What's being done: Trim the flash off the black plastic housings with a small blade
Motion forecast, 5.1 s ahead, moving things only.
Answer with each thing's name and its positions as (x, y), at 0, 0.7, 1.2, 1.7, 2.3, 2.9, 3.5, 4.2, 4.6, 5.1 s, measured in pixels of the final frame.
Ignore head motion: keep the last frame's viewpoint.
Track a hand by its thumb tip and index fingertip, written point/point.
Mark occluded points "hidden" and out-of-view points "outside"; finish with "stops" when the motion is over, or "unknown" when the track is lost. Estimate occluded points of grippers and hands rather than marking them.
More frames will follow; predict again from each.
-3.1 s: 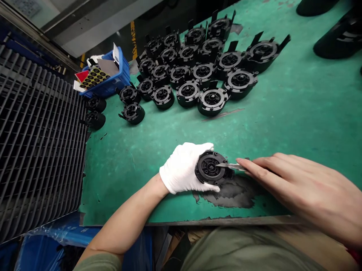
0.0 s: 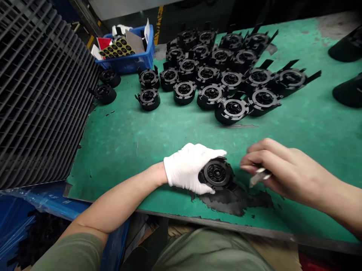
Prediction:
small metal utility knife: (260, 176) (255, 194) (255, 184) (254, 176) (235, 172) (237, 169) (236, 169) stops
left hand: (216, 191)/(224, 158) (216, 193)/(224, 156) (217, 193)/(224, 157) (216, 196)/(224, 157) (224, 207)/(223, 162) (226, 207)/(220, 166) (227, 207)/(221, 166) (228, 207)/(217, 169) (228, 207)/(218, 169) (226, 205)/(217, 172)
right hand: (248, 162)/(245, 165) (256, 196)/(249, 185) unknown

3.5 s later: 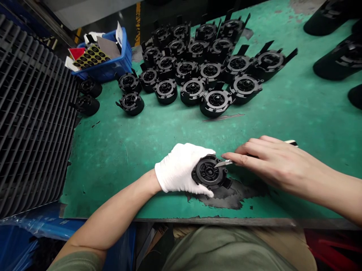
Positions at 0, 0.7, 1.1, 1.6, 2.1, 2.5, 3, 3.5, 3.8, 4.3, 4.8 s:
small metal utility knife: (227, 162) (226, 161) (225, 161) (225, 160) (223, 161) (227, 165) (234, 164) (229, 174) stops
left hand: (223, 203)/(214, 160) (224, 203)/(210, 164) (224, 202)/(211, 164) (222, 201)/(211, 167) (224, 199)/(209, 168) (223, 198)/(211, 166) stops
right hand: (250, 157)/(226, 156) (243, 155)/(222, 157) (242, 154)/(223, 156) (244, 153)/(222, 156) (240, 155)/(222, 162) (254, 163)/(227, 163) (258, 172)/(232, 160) (247, 188)/(229, 164) (244, 192)/(228, 165) (242, 194)/(227, 170) (267, 198)/(235, 172)

